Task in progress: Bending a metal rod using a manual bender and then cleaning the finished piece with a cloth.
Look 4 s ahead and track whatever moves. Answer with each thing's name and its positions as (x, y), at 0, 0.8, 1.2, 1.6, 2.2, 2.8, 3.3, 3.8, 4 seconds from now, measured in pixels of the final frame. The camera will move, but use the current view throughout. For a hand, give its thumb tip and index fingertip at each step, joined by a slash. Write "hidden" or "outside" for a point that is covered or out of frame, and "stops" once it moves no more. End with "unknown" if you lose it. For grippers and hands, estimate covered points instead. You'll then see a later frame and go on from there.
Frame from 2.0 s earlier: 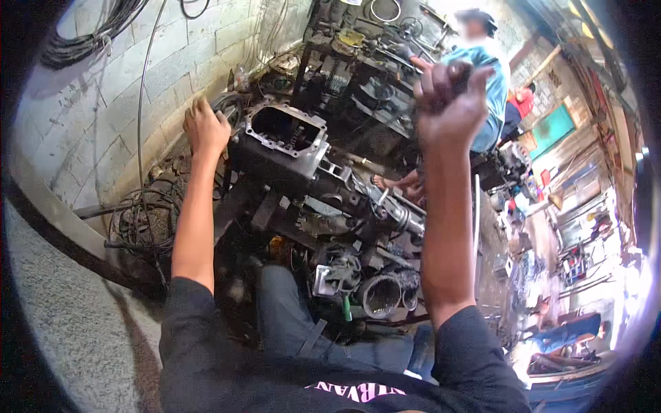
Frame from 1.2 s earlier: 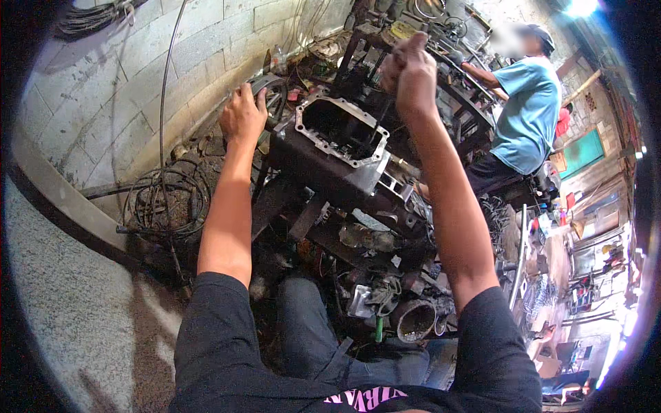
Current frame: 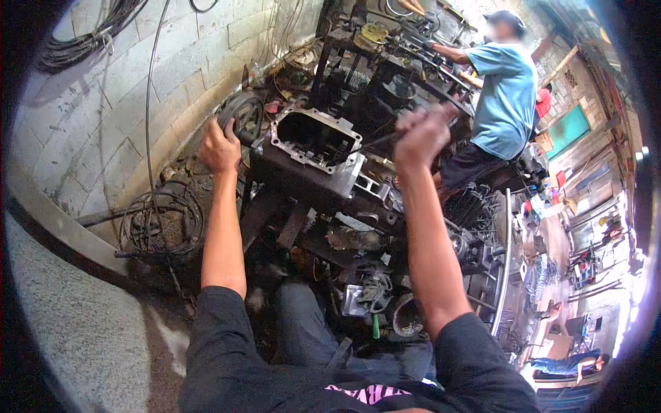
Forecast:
black spoked pulley wheel: (242, 118) (239, 111) (233, 127) (241, 134) stops
thin dark gear lever: (379, 139) (375, 132) (428, 174) (434, 215) (406, 222) (426, 255) (433, 246) stops
green-handled switch lever: (376, 326) (376, 326) (376, 326) (376, 326) hidden hidden (375, 310) stops
left hand: (232, 121)/(216, 122) (256, 101)/(240, 98) (237, 103)/(224, 96) (361, 318)/(381, 293) (367, 309)/(368, 293) (361, 300)/(360, 293) (372, 289)/(370, 276) stops
right hand: (454, 104)/(427, 117) (437, 86)/(414, 103) (532, 152)/(502, 160) (516, 177)/(486, 186) (405, 225)/(404, 226) (422, 269)/(434, 254) (492, 309)/(486, 312) (478, 309)/(479, 309) (470, 315)/(475, 314)

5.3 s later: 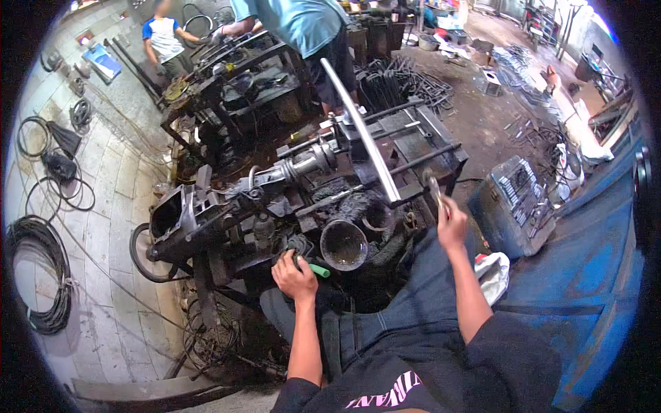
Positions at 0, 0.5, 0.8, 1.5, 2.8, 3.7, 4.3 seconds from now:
small brush with red-tipped handle: (434, 189) (435, 165) (438, 174) stops
sliding vise with long silver T-handle: (359, 122) (359, 122) (357, 117) (356, 117) (361, 105) (369, 104) (371, 105)
right hand: (442, 205)/(442, 194) (433, 168)/(441, 160) (358, 159)/(371, 124) (378, 170)/(367, 150) (388, 170)/(377, 160) (392, 145)/(385, 142) (391, 150)/(391, 127)

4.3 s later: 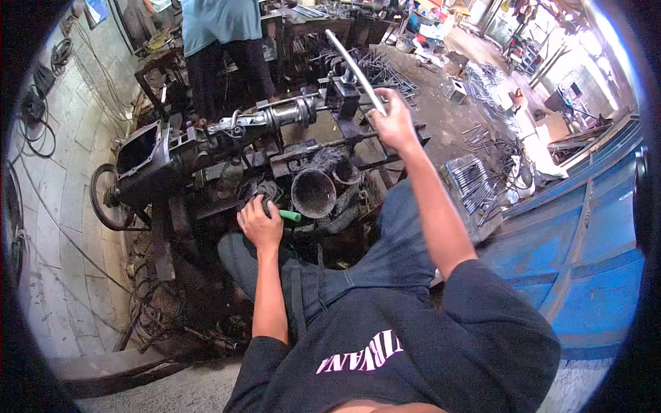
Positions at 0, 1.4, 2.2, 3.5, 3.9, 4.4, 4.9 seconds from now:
sliding vise with long silver T-handle: (359, 74) (361, 76) (350, 75) (366, 78) (367, 78) stops
left hand: (270, 202)/(261, 195) (266, 204)/(258, 198) (269, 206)/(259, 199) (272, 223)/(262, 198) (273, 223)/(262, 196) (276, 225)/(264, 196) (271, 221)/(268, 197)
right hand: (374, 110)/(377, 92) (373, 115)/(376, 85) (355, 119)/(360, 86) (372, 116)/(371, 81) (374, 115)/(371, 83) (376, 110)/(377, 83) (357, 168)/(357, 165)

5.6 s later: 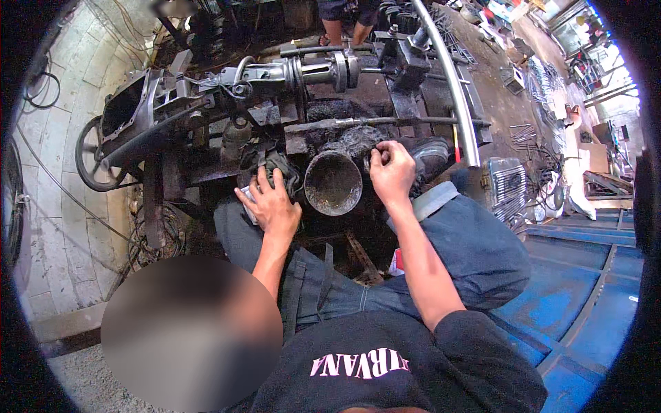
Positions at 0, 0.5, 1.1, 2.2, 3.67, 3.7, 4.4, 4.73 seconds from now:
sliding vise with long silver T-handle: (444, 54) (444, 54) (444, 54) (444, 54) (444, 54) (444, 54) (448, 61) (463, 64)
left hand: (290, 201)/(275, 171) (289, 195)/(274, 167) (286, 193)/(276, 163) (292, 199)/(275, 170) (358, 140)/(357, 132) (357, 139)/(355, 132) (330, 144)/(327, 143) (319, 151)/(325, 136)
right hand: (377, 151)/(381, 149) (377, 154)/(379, 153) (372, 157)/(374, 155) (389, 93)/(386, 86) (379, 139)/(380, 130) (376, 139)/(378, 130) (393, 69)/(429, 53) (410, 72)/(445, 58)

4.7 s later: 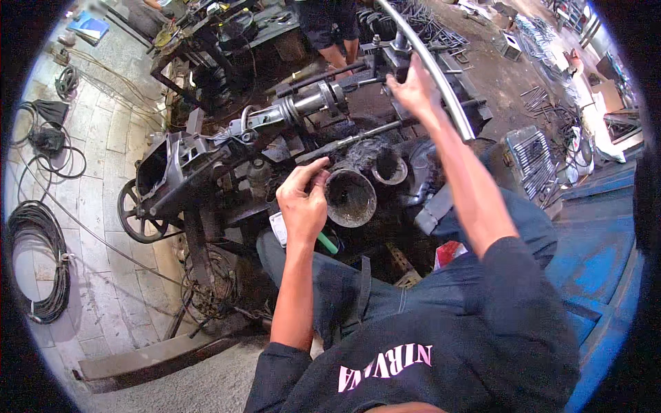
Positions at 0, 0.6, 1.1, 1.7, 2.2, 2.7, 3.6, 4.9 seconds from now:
sliding vise with long silver T-handle: (423, 54) (438, 55) (452, 64) (452, 69) (452, 71) (458, 73) (452, 73) (435, 59)
left hand: (322, 174)/(324, 160) (362, 74)/(361, 72) (361, 72)/(364, 67) (365, 74)/(367, 67) (368, 72)/(368, 66) (370, 71)/(372, 65) (366, 73)/(369, 65) (378, 165)/(380, 156)
right hand: (389, 77)/(416, 52) (399, 74)/(426, 46) (405, 51)/(424, 34) (404, 52)/(418, 37) (407, 50)/(419, 39) (407, 53)/(419, 41) (402, 51)/(416, 40) (462, 79)/(449, 74)

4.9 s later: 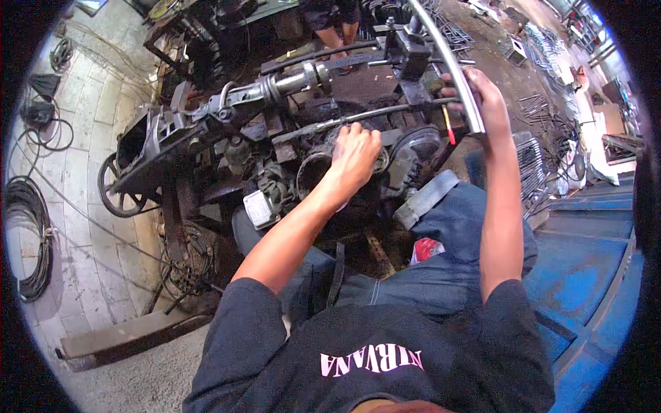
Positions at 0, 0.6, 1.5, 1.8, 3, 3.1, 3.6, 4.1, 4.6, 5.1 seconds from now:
sliding vise with long silver T-handle: (442, 46) (439, 21) (424, 15) (445, 41) (426, 18) (425, 14) (422, 14) (419, 15) (415, 14) (418, 25)
thin steel rod workpiece: (380, 63) (380, 63) (380, 63) (380, 63) (447, 57) (447, 56) (446, 56) (448, 52) (457, 59) (457, 59)
left hand: (368, 150)/(372, 142) outside outside/(343, 5) (427, 103)/(407, 111) (407, 70)/(392, 37) (404, 77)/(392, 42) (389, 72)/(384, 37) (383, 72)/(381, 39) (371, 45)/(365, 10) outside
right hand: (469, 73)/(455, 67) (455, 84)/(458, 84) (521, 51)/(515, 33) outside/(438, 2) (433, 63)/(431, 64) (430, 64)/(428, 63) (429, 66)/(425, 64) (435, 58)/(429, 50) (430, 18)/(422, 6) outside

